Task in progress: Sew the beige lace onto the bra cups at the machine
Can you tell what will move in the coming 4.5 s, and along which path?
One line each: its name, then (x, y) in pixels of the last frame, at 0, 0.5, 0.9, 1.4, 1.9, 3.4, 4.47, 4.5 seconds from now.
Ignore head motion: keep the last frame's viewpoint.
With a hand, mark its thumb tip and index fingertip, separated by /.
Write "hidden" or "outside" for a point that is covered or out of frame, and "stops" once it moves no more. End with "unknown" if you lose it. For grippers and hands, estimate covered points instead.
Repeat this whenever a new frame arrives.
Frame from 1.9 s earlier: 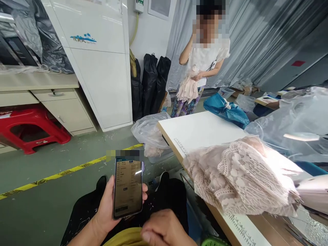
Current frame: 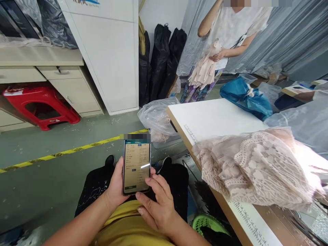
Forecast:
black smartphone: (137, 166) (138, 167) (137, 173) (140, 171) (142, 169) (142, 172) (142, 168) (141, 168)
left hand: (125, 156)/(147, 160) (127, 158)/(147, 162) (132, 159)/(152, 166) unknown
right hand: (142, 208)/(138, 197) (133, 212)/(131, 195) (136, 203)/(136, 191) unknown

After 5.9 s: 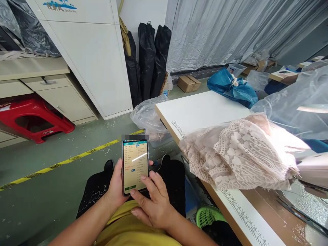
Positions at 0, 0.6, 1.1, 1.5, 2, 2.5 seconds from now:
black smartphone: (135, 166) (133, 167) (135, 170) (148, 159) (166, 144) (168, 173)
left hand: (124, 157)/(145, 155) (122, 157)/(142, 156) (127, 159)/(142, 159) (138, 146)/(158, 148) (156, 130)/(179, 133) (157, 155)/(183, 166)
right hand: (135, 211)/(133, 191) (148, 200)/(142, 187) (150, 181)/(153, 158) (159, 176)/(165, 153) (172, 168)/(180, 147) (175, 195)/(187, 172)

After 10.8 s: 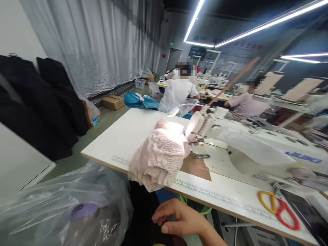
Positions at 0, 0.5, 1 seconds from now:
large clear plastic bag: (46, 229) (107, 176) hidden
right hand: (162, 231)/(151, 221) (184, 164)/(183, 151) (172, 167)/(170, 152)

